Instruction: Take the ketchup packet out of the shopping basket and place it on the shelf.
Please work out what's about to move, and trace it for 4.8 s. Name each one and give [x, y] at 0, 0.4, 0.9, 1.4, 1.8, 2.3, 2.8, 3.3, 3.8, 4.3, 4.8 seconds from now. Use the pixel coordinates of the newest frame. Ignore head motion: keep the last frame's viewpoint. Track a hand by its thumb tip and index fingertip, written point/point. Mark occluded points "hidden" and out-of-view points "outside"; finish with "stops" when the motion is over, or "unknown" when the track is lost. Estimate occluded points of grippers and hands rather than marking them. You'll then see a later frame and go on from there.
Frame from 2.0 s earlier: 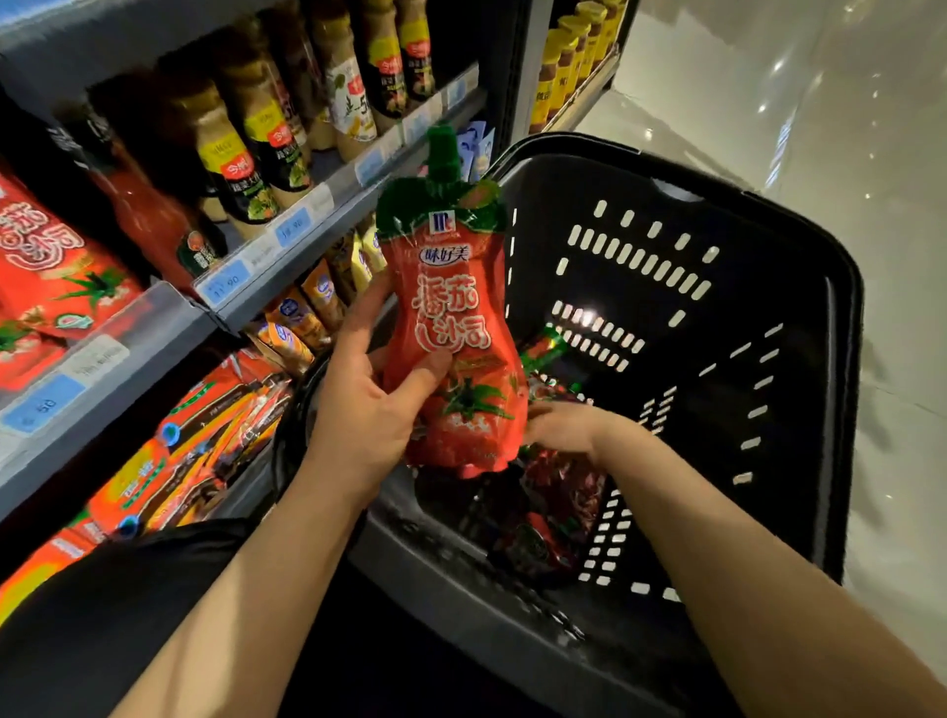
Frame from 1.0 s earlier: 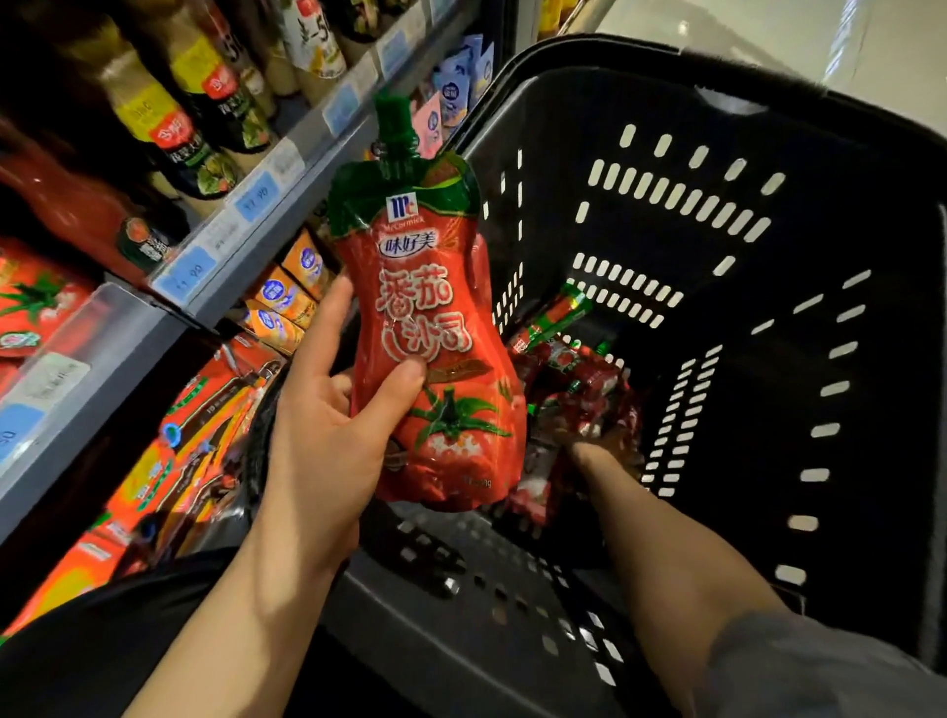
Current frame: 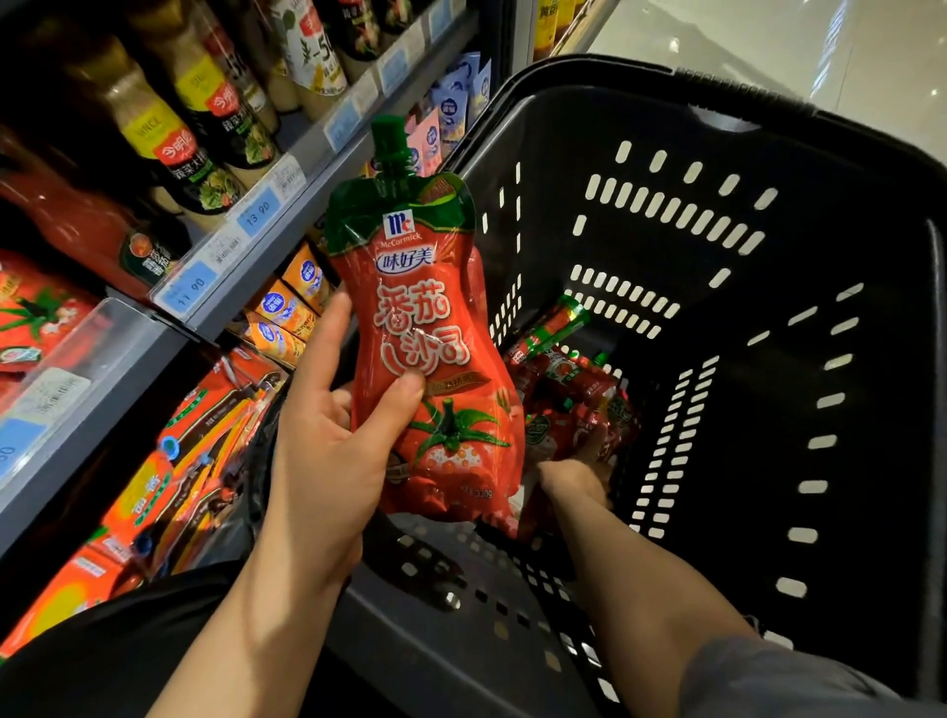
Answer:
red McCormick ketchup pouch with green top: [425, 343] [427, 346] [298, 333] hidden hidden hidden hidden hidden hidden outside hidden
red and white Tunhe ketchup pouch: hidden [565, 463] [628, 399] hidden hidden hidden hidden hidden hidden hidden hidden
red Heinz ketchup pouch with gold cap: hidden hidden [796, 469] outside hidden hidden outside outside outside outside outside
left hand: [421, 379]/[353, 282] [418, 369]/[354, 290] [294, 349]/[151, 242] unknown
right hand: [546, 453]/[549, 481] [554, 435]/[589, 416] [613, 399]/[635, 158] unknown

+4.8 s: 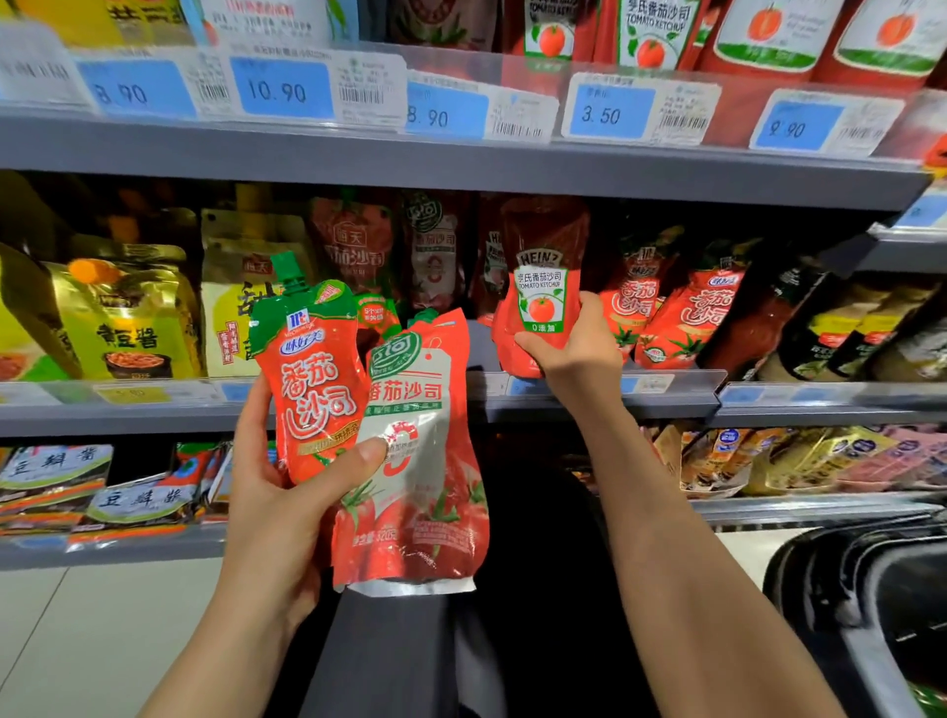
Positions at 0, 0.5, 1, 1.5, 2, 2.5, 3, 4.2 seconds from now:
red McCormick ketchup pouch with green top: [317, 400] [322, 397] [305, 426] [192, 389] [256, 360] [283, 387] [360, 413] [636, 312]
red Heinz ketchup pouch with gold cap: hidden hidden hidden [332, 436] [343, 373] [311, 375] [279, 377] [466, 378]
red and white Tunhe ketchup pouch: [411, 452] [422, 450] [441, 463] [440, 283] [443, 272] [445, 260] stops
red Heinz ketchup pouch with gold cap: [542, 289] [560, 250] hidden hidden hidden hidden hidden hidden
left hand: [398, 450]/[300, 357] [411, 462]/[297, 353] [381, 444]/[273, 365] [225, 403]/[149, 332] [290, 384]/[224, 307] [305, 387]/[263, 329] [309, 392]/[292, 350] [458, 349]/[449, 313]
right hand: [520, 333]/[563, 298] [537, 354]/[569, 330] [400, 503]/[449, 373] [438, 290]/[458, 269] [460, 296]/[450, 298] [266, 447]/[314, 354] [353, 429]/[368, 374] [626, 318]/[636, 282]

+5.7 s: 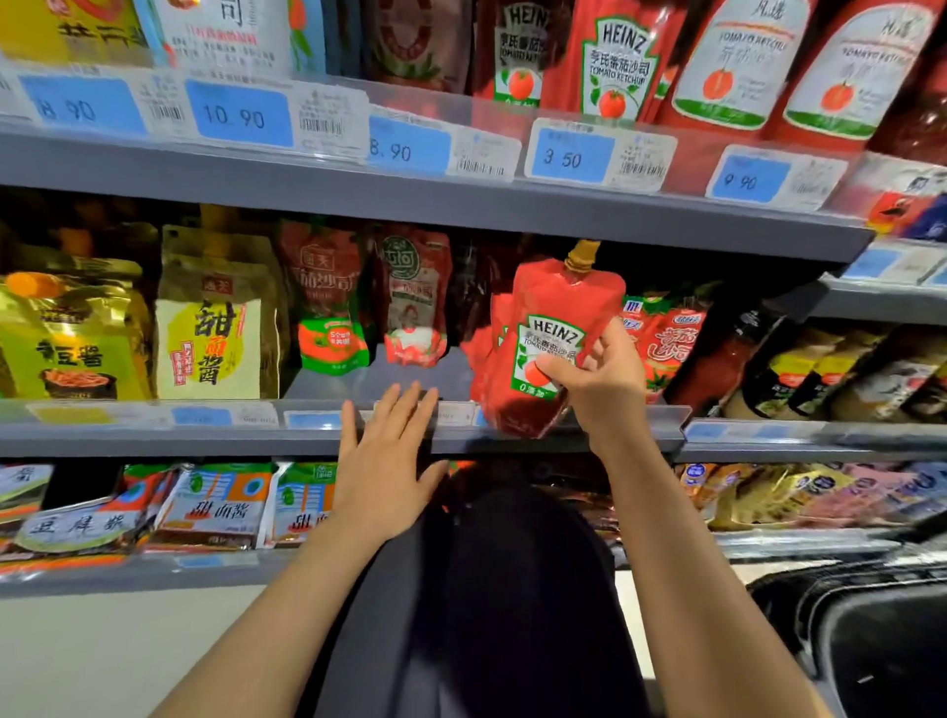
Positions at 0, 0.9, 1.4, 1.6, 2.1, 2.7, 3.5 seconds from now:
red Heinz ketchup pouch with gold cap: [547, 348] [532, 351] [524, 318] [518, 322] [517, 317] [484, 344] [518, 333]
left hand: [451, 462]/[430, 394] [463, 456]/[436, 390] [461, 460]/[434, 398] [462, 461]/[434, 395] [461, 455]/[437, 391] [460, 446]/[434, 390] [495, 412]/[508, 338]
right hand: [534, 361]/[560, 318] [517, 372]/[541, 339] [512, 329]/[530, 304] [509, 344]/[532, 321] [502, 381]/[549, 317] [515, 384]/[538, 376] [533, 365]/[553, 353]

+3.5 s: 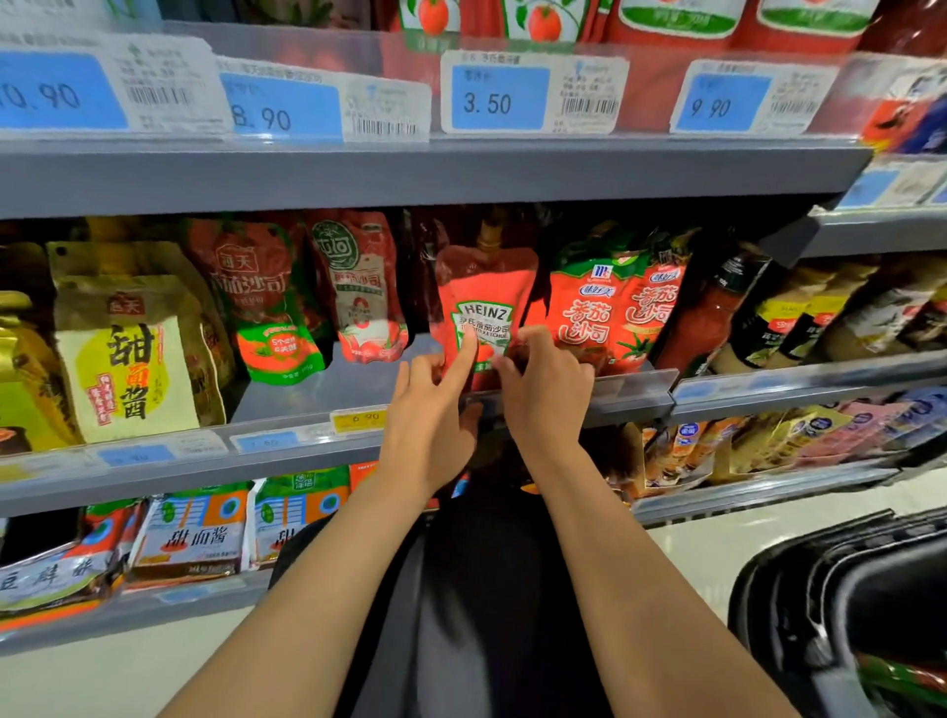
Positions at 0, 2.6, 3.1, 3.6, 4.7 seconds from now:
left hand: [466, 405]/[469, 322] outside/[922, 592] outside/[910, 610] [933, 711]/[895, 614] outside
right hand: [502, 347]/[522, 332] outside [853, 706]/outside outside outside

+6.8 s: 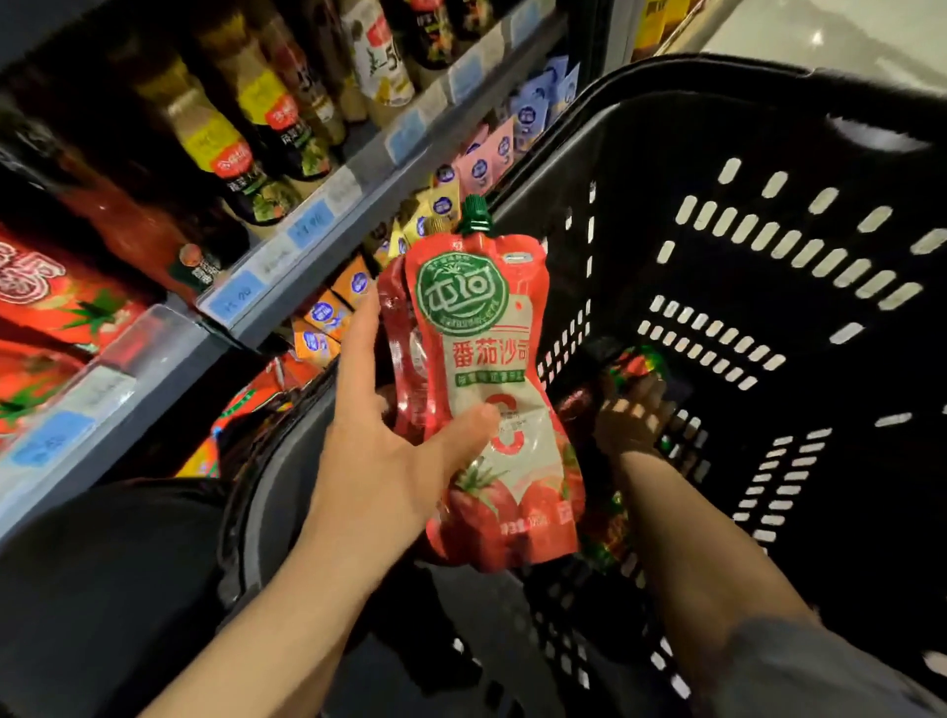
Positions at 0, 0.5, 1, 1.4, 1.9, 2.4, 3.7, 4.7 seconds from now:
red and white Tunhe ketchup pouch: [488, 397] [480, 395] [480, 402] [479, 399] [484, 409] [310, 449] outside outside
red Heinz ketchup pouch with gold cap: [404, 363] [392, 363] [389, 366] [386, 359] [391, 367] [143, 407] hidden hidden
bunch of red and green Haitian ketchup pouches: hidden hidden [612, 491] [600, 477] [608, 476] [711, 399] outside outside
left hand: [521, 422]/[397, 278] [509, 414]/[394, 275] [487, 422]/[381, 281] [491, 424]/[385, 281] [493, 424]/[368, 277] [309, 493]/[106, 262] outside unknown

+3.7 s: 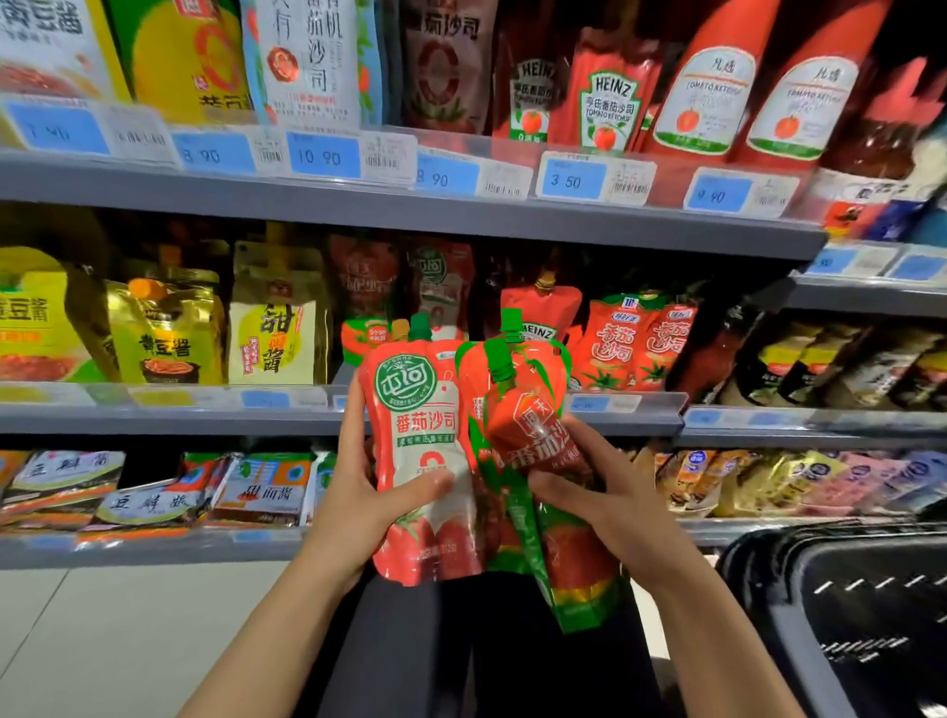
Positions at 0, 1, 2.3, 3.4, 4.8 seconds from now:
red and white Tunhe ketchup pouch: [425, 456] [264, 447] [221, 461] [232, 458] [322, 422]
bunch of red and green Haitian ketchup pouches: [533, 459] [422, 406] [362, 348] [352, 318] [351, 308]
left hand: [454, 484]/[378, 364] [298, 452]/[239, 377] [262, 456]/[189, 400] [267, 451]/[194, 397] [355, 415]/[302, 373]
right hand: [524, 480]/[533, 415] [422, 431]/[441, 357] [367, 344]/[377, 312] [346, 343]/[386, 317] [306, 497]/[326, 388]

